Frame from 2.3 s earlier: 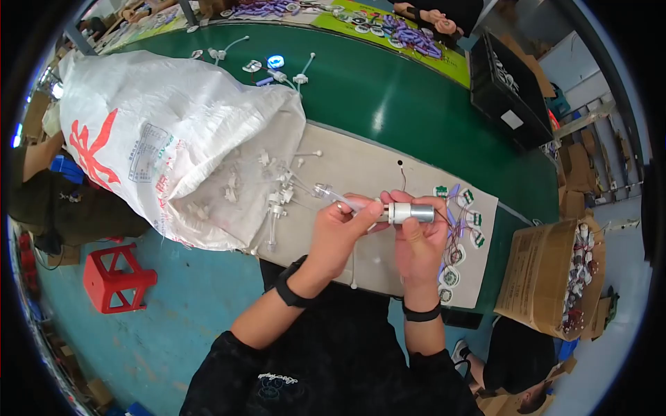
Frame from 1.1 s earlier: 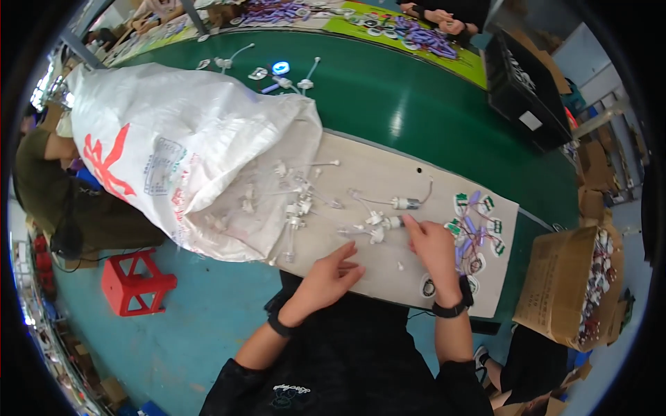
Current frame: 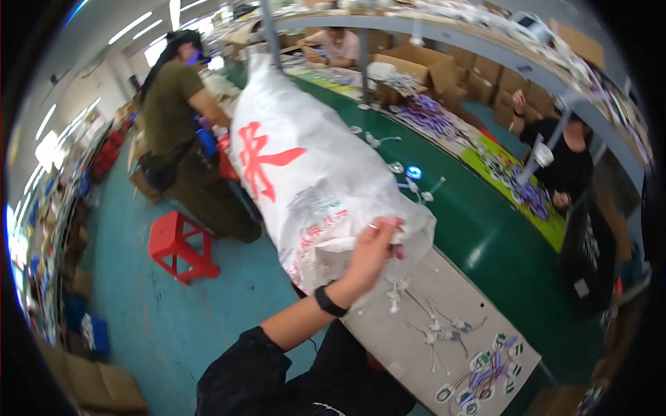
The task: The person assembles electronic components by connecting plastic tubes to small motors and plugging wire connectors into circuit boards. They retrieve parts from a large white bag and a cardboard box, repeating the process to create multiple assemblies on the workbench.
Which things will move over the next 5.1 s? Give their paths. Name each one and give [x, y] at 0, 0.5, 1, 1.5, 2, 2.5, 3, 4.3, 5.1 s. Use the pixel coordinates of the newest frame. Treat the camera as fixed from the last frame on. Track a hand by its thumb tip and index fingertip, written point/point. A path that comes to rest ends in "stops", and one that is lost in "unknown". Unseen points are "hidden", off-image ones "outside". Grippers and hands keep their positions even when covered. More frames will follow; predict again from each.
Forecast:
small silver motor with wires: hidden hidden hidden [489, 346] [466, 341] [458, 342] [454, 341] [434, 335] [450, 342]
clear tube with white fitting: [393, 231] [447, 306] [446, 307] [444, 308] [458, 307] [452, 310] [447, 311] [428, 320] [438, 329]
left hand: [390, 222]/[401, 226] [454, 296]/[461, 300] [445, 331]/[452, 334] [448, 311]/[450, 313] [461, 316]/[459, 323] [456, 323]/[456, 329] [452, 329]/[452, 328] [425, 339]/[425, 325] [382, 245]/[394, 229]

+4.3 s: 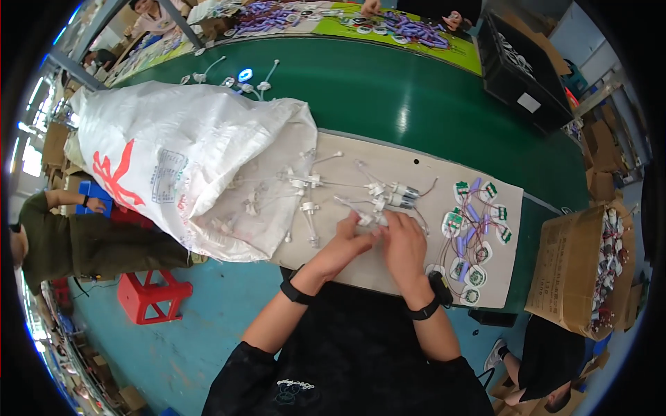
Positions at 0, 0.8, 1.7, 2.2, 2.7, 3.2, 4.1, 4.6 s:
small silver motor with wires: [383, 220] [403, 219] stops
clear tube with white fitting: [358, 212] [372, 214] stops
small silver motor with wires: hidden hidden [621, 282] [637, 284] [349, 227] [349, 234] [348, 238] [354, 244]
clear tube with white fitting: hidden [279, 146] [323, 232] [327, 188] [293, 196] [308, 196] [309, 201] [319, 207]
left hand: [372, 233]/[367, 215] [253, 166]/[255, 141] [316, 231]/[330, 219] [314, 199]/[316, 190] [305, 205]/[315, 200] [325, 203]/[336, 210] [338, 213]/[344, 220] [345, 230]/[349, 236]
right hand: [385, 230]/[387, 214] [626, 286]/[630, 273] [615, 285]/[623, 270] [638, 283]/[643, 261] [347, 239]/[344, 216] [360, 227]/[339, 228] [357, 230]/[339, 228] [362, 247]/[348, 236]

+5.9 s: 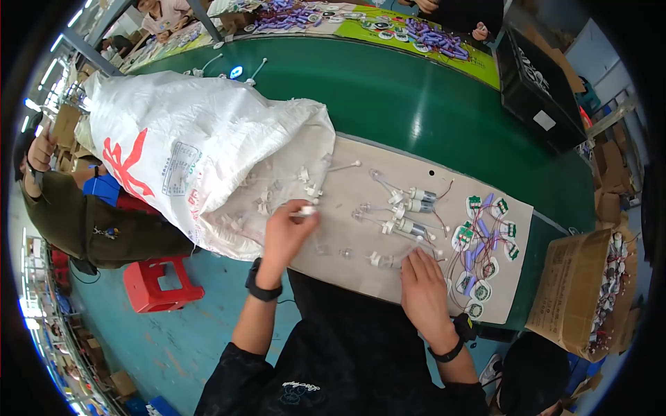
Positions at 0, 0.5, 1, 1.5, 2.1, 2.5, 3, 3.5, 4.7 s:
small silver motor with wires: [398, 262] [397, 249] hidden hidden [399, 247] stops
small silver motor with wires: hidden hidden hidden hidden hidden [619, 265] hidden [469, 257] [374, 241]
clear tube with white fitting: [305, 211] [287, 214] [368, 248] [389, 242] [337, 213] [333, 218] [323, 217] [360, 197] [340, 214]
left hand: [309, 213]/[305, 202] [287, 230]/[292, 193] [346, 249]/[366, 217] [361, 231]/[392, 227] [330, 219]/[336, 204] [314, 242]/[321, 230] [311, 233]/[310, 209] [368, 218]/[363, 188] [351, 227]/[350, 203]
right hand: [408, 278]/[407, 257] [399, 271]/[409, 259] [386, 259]/[382, 239] [412, 258]/[411, 243] [623, 316]/[631, 304] [620, 272]/[625, 257] unknown

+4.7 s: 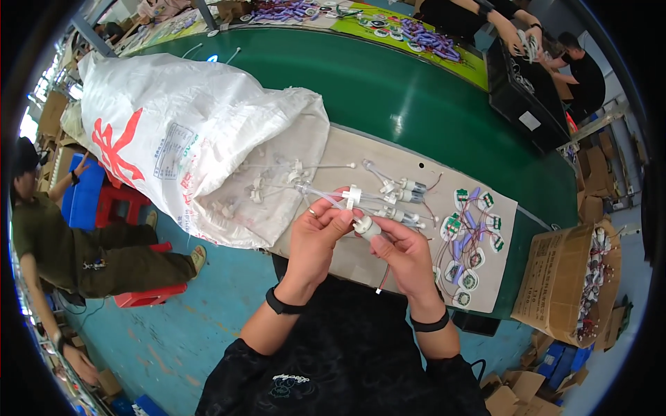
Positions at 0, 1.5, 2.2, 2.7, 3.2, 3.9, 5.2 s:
small silver motor with wires: [368, 228] [379, 274] [380, 254] stops
clear tube with white fitting: [338, 200] [351, 259] [366, 225] stops
small silver motor with wires: hidden hidden hidden hidden hidden [570, 313] [382, 223]
clear tube with white fitting: [295, 179] [295, 179] [290, 175] [295, 165] [386, 231] [380, 229] [332, 195]
left hand: [349, 212]/[346, 190] [357, 279]/[356, 255] [293, 177]/[280, 177] [287, 166]/[310, 152] [379, 232]/[391, 236] [370, 230]/[387, 230] [348, 199]/[356, 204]
right hand: [371, 240]/[367, 216] [383, 285]/[386, 264] [386, 272]/[387, 252] [537, 287]/[546, 270] [598, 310]/[604, 297] [566, 324]/[571, 306] [375, 236]/[384, 205]

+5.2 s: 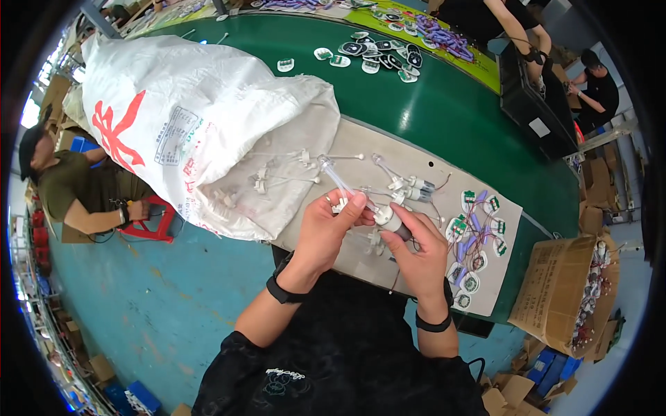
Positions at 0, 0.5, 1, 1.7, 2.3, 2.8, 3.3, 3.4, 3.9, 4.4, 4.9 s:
small silver motor with wires: [392, 222] [396, 224] [390, 230] [382, 254] [369, 261] [420, 264] [479, 258] [487, 257] [517, 253] stops
clear tube with white fitting: [342, 189] [357, 197] [356, 214] [366, 245] [357, 247] [405, 253] hidden hidden hidden hidden hidden
green circuit board in white cover: [499, 246] [499, 246] [499, 246] [499, 246] [499, 246] [499, 246] [499, 246] [499, 246] [497, 250] [500, 233] [498, 233]
left hand: [359, 195]/[367, 200] [375, 206]/[379, 207] [373, 220]/[375, 218] [359, 244]/[370, 242] [356, 251]/[362, 245] [391, 253]/[399, 244] [488, 196]/[484, 188] [490, 199]/[489, 189] [490, 254]/[503, 247] [496, 242]/[508, 233] [494, 236]/[504, 229]
right hand: [384, 235]/[396, 203] [389, 238]/[401, 208] [389, 243]/[396, 219] [385, 262]/[389, 244] [385, 279]/[387, 253] [468, 283]/[451, 262] [562, 203]/[559, 210] [544, 208]/[545, 211] [525, 234]/[525, 229] [533, 244]/[536, 238] [528, 241]/[527, 236]

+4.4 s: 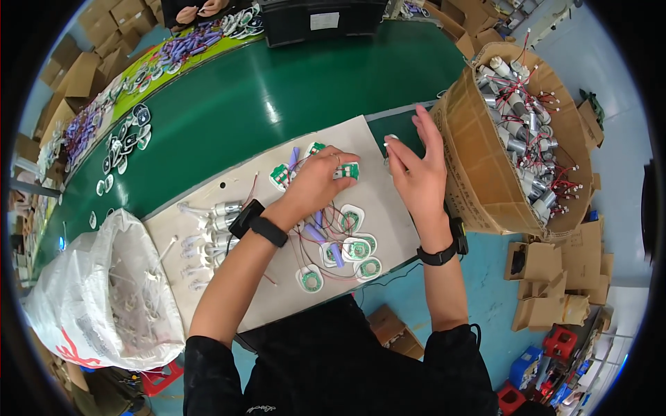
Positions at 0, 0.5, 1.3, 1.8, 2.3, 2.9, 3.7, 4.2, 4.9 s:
small silver motor with wires: [392, 170] [393, 172] hidden hidden hidden hidden hidden hidden [380, 213]
green circuit board in white cover: hidden hidden hidden [317, 169] [330, 183] [331, 180] [338, 192] [348, 221] [346, 217]
left hand: [352, 184]/[358, 162] [348, 177]/[356, 157] [349, 175]/[356, 147] [321, 174]/[316, 159] [323, 184]/[322, 171] [325, 185]/[323, 166] [334, 201]/[332, 184] [219, 256]/[214, 242] [223, 285]/[209, 273]
right hand: [394, 148]/[390, 139] [393, 145]/[387, 141] [376, 174]/[375, 172] [375, 176]/[375, 171] [358, 188]/[357, 182] [342, 188]/[342, 181] [353, 196]/[351, 190] [361, 226]/[357, 221] [262, 281]/[253, 265]

